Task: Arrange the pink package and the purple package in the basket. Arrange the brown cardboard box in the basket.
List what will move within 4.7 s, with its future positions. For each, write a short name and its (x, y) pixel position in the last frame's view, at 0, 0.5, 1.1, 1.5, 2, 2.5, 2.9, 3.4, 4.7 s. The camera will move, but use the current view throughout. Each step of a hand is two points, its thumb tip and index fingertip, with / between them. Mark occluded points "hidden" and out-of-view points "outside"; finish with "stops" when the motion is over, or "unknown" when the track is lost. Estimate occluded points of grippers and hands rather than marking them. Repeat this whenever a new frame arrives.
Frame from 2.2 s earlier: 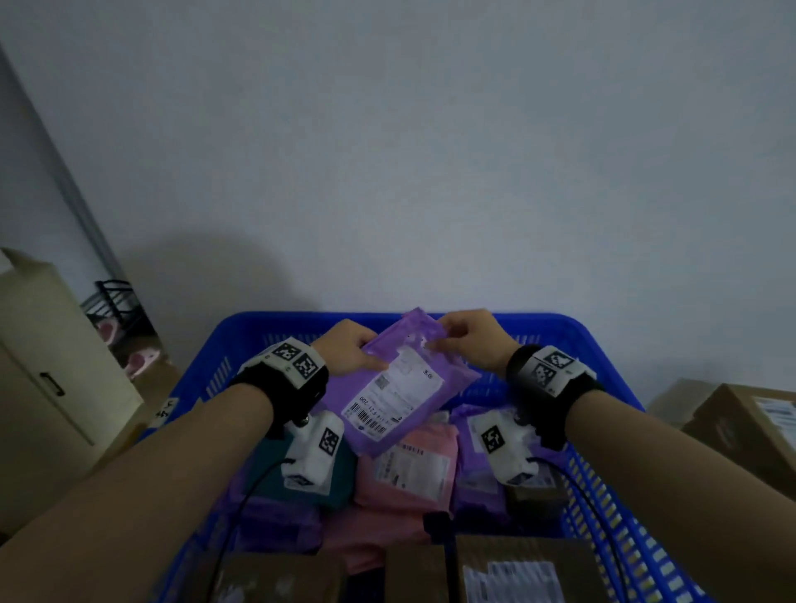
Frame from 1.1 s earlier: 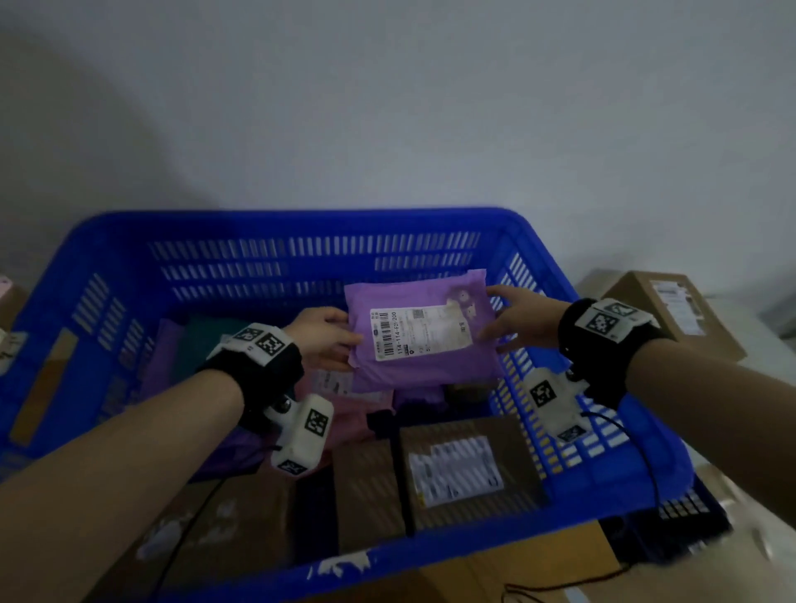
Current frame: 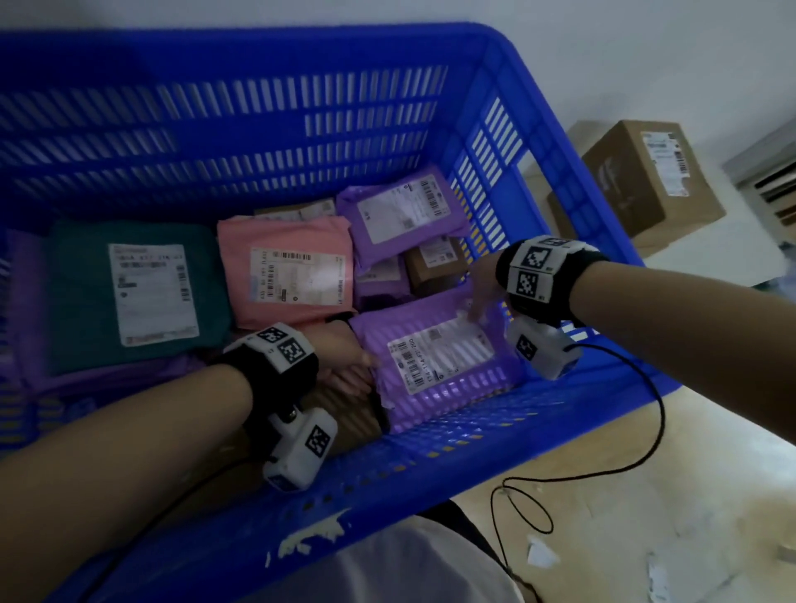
purple mailer package: (438, 357) (451, 372) stops
small brown cardboard box: (352, 416) (352, 416) (323, 411) (313, 401) (273, 316) (223, 189) (203, 96) (220, 104) (262, 149)
left hand: (382, 364)/(370, 377) (284, 313)/(271, 321) (303, 362)/(301, 390) unknown
right hand: (466, 315)/(485, 312) (340, 280)/(349, 286) (337, 349)/(344, 348) (326, 332)/(332, 338) (304, 226)/(307, 242) (283, 178)/(279, 163) (281, 75)/(280, 122) (295, 108)/(289, 112) (295, 140)/(277, 134)

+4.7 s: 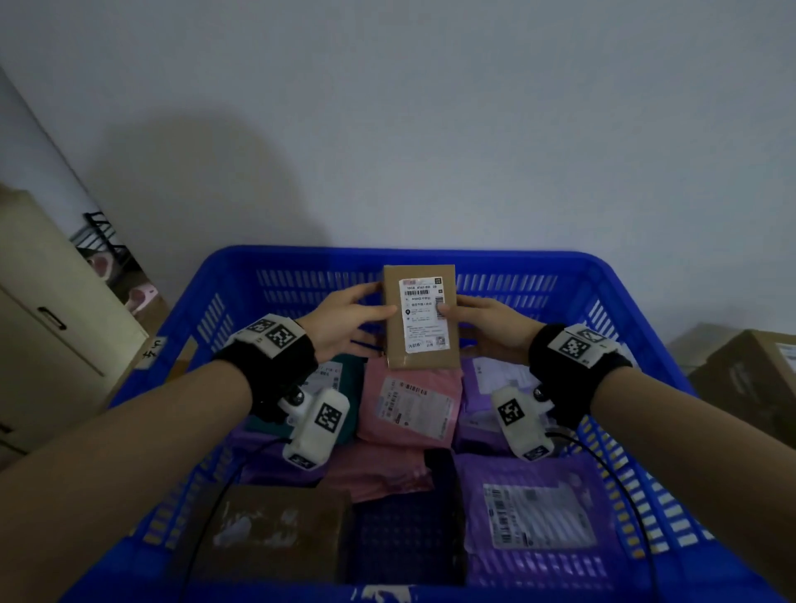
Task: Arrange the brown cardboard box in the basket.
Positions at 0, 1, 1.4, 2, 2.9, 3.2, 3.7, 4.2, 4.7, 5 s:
small brown cardboard box: (420, 316) (414, 463) (408, 490) (408, 497) (420, 509) stops
larger pink mailer package: (412, 404) (412, 404) (412, 404) (412, 404) (411, 404) (406, 383) (421, 336) (527, 429) (548, 506) (547, 516)
left hand: (399, 313)/(387, 288) (387, 469)/(406, 438) (394, 474)/(402, 479) (406, 485)/(412, 502) (376, 369)/(381, 375) (382, 344)/(383, 348) (378, 296)/(383, 293) (465, 404)/(476, 365) (477, 480)/(499, 449) (480, 478)/(491, 439)
right hand: (438, 311)/(427, 306) (444, 463)/(433, 456) (443, 484)/(441, 490) (427, 481)/(429, 484) (440, 380)/(441, 358) (445, 372)/(461, 346) (471, 348)/(472, 326) (586, 433)/(585, 411) (589, 477)/(567, 442) (563, 452)/(557, 434)

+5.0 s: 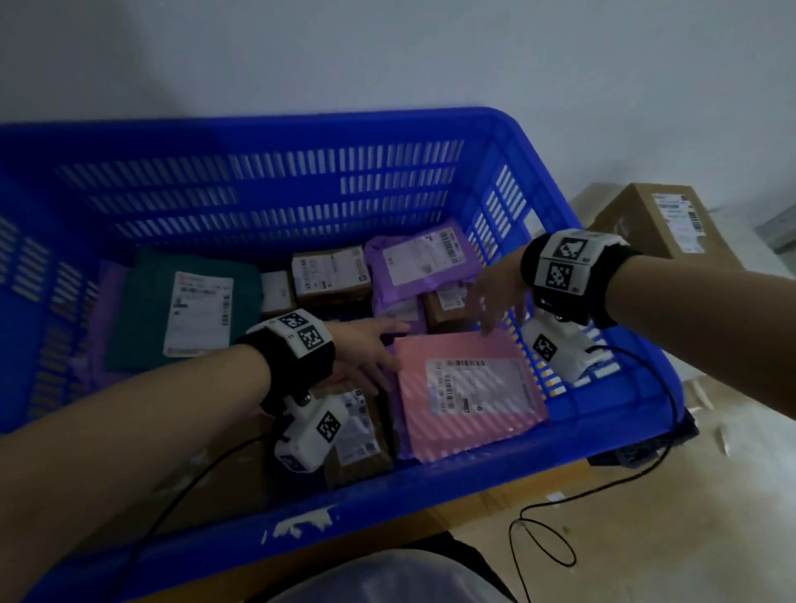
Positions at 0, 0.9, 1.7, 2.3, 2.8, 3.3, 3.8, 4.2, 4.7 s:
smaller pink mailer package: hidden (280, 359) (284, 356) (284, 325) (292, 271) (279, 165) (281, 212) (307, 288) (307, 329)
left hand: (402, 370)/(410, 331) (261, 360)/(260, 363) (253, 371)/(252, 379) (233, 341)/(239, 337) (218, 223)/(239, 264) (167, 122)/(231, 183) (233, 226)/(241, 232) (266, 307)/(279, 303) (269, 341)/(276, 343)
right hand: (479, 330)/(472, 313) (318, 331)/(337, 323) (324, 338)/(343, 336) (332, 278)/(352, 289) (360, 225)/(375, 244) (406, 179)/(368, 155) (358, 217)/(365, 185) (351, 293)/(359, 268) (359, 334)/(359, 332)

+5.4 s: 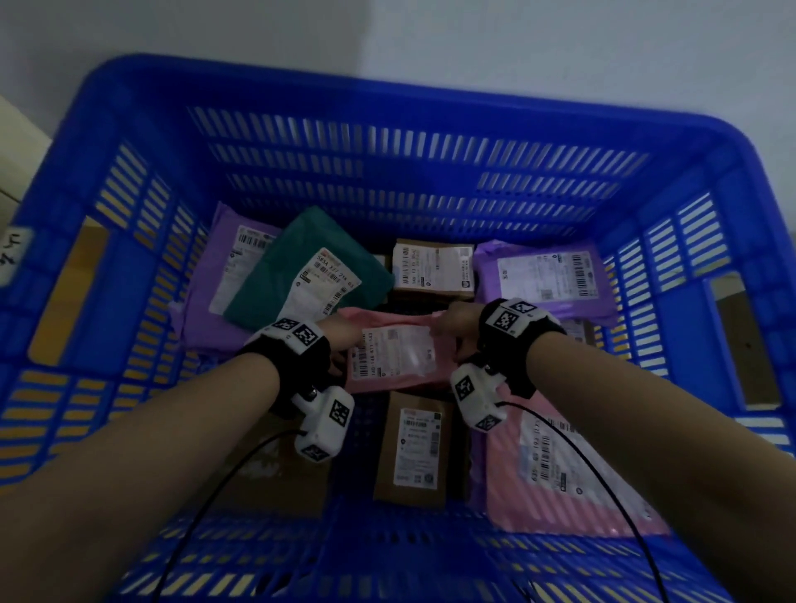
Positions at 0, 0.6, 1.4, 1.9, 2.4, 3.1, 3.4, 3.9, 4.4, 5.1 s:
teal mailer package: (311, 274) (301, 290) (235, 286) (276, 407) stops
cardboard box with torn label marks: (271, 470) (271, 470) (271, 470) (271, 470) (251, 474) (266, 434) (322, 359) (463, 90) (413, 80) (377, 63)
left hand: (358, 344)/(354, 343) (272, 259)/(267, 247) (213, 291)/(211, 272) unknown
right hand: (430, 333)/(429, 334) (356, 295)/(363, 268) (302, 305)/(320, 254) (328, 353)/(347, 331) (312, 425)/(326, 422) (377, 346)/(373, 358) (463, 261)/(442, 283) (622, 83)/(547, 142) (646, 120)/(548, 50) (564, 61)/(504, 125)

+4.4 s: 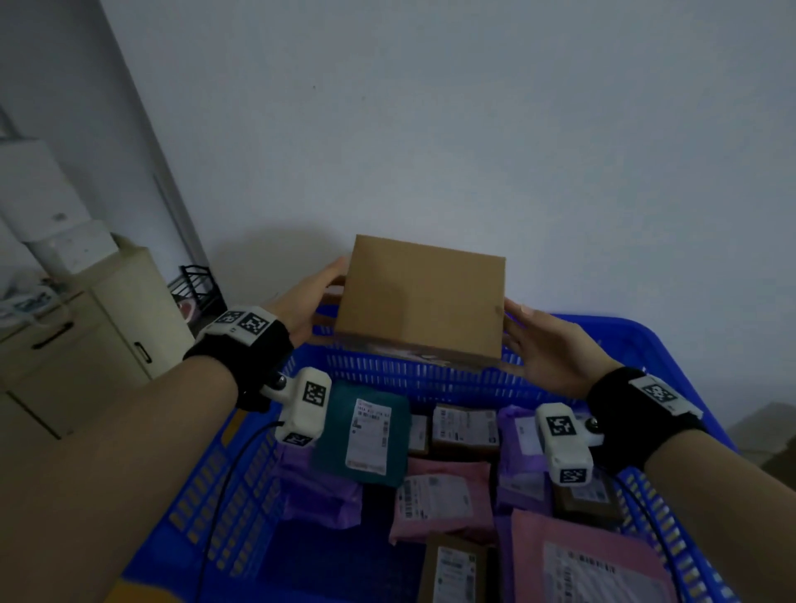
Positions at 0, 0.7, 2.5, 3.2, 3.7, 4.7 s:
teal mailer package: (363, 434) (363, 434) (363, 434) (363, 434) (363, 434) (344, 403)
cardboard box with torn label marks: (422, 302) (415, 299) (367, 452) (332, 568) (314, 565) (314, 565)
left hand: (348, 259)/(364, 286) (355, 257)/(372, 280) (308, 427)/(322, 395) (309, 510)/(300, 507) (310, 475)/(300, 473) (311, 422)/(303, 416)
right hand: (508, 312)/(483, 291) (493, 294)/(476, 319) (430, 451)/(420, 461) (380, 529)/(392, 550) (384, 481)/(403, 518) (365, 451)/(376, 443)

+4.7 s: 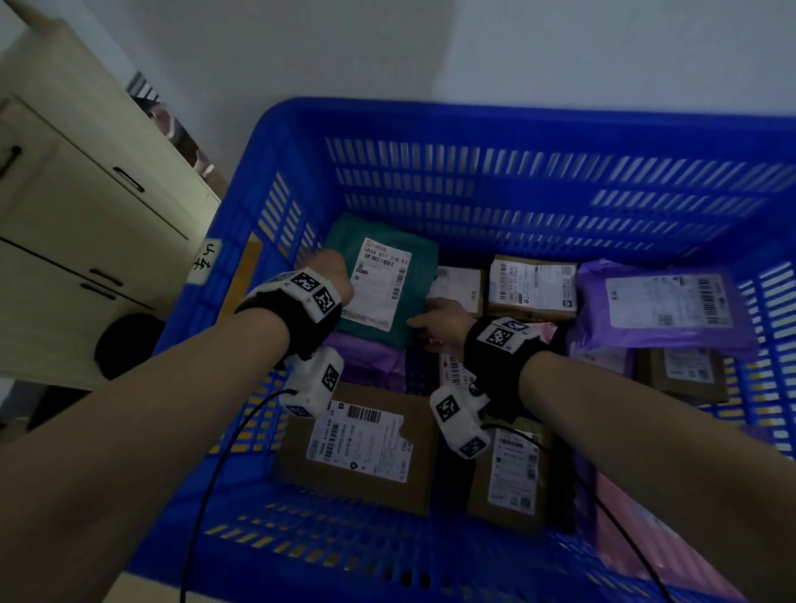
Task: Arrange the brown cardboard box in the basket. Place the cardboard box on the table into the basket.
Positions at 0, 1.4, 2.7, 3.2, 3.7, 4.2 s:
teal mailer package: (379, 279) (414, 294) stops
tall cardboard box with white label: hidden outside outside outside hidden (684, 151)
left hand: (335, 291)/(323, 279) outside outside outside outside (600, 233)/(441, 155)
right hand: (407, 323)/(418, 307) outside outside outside outside outside/(722, 122)

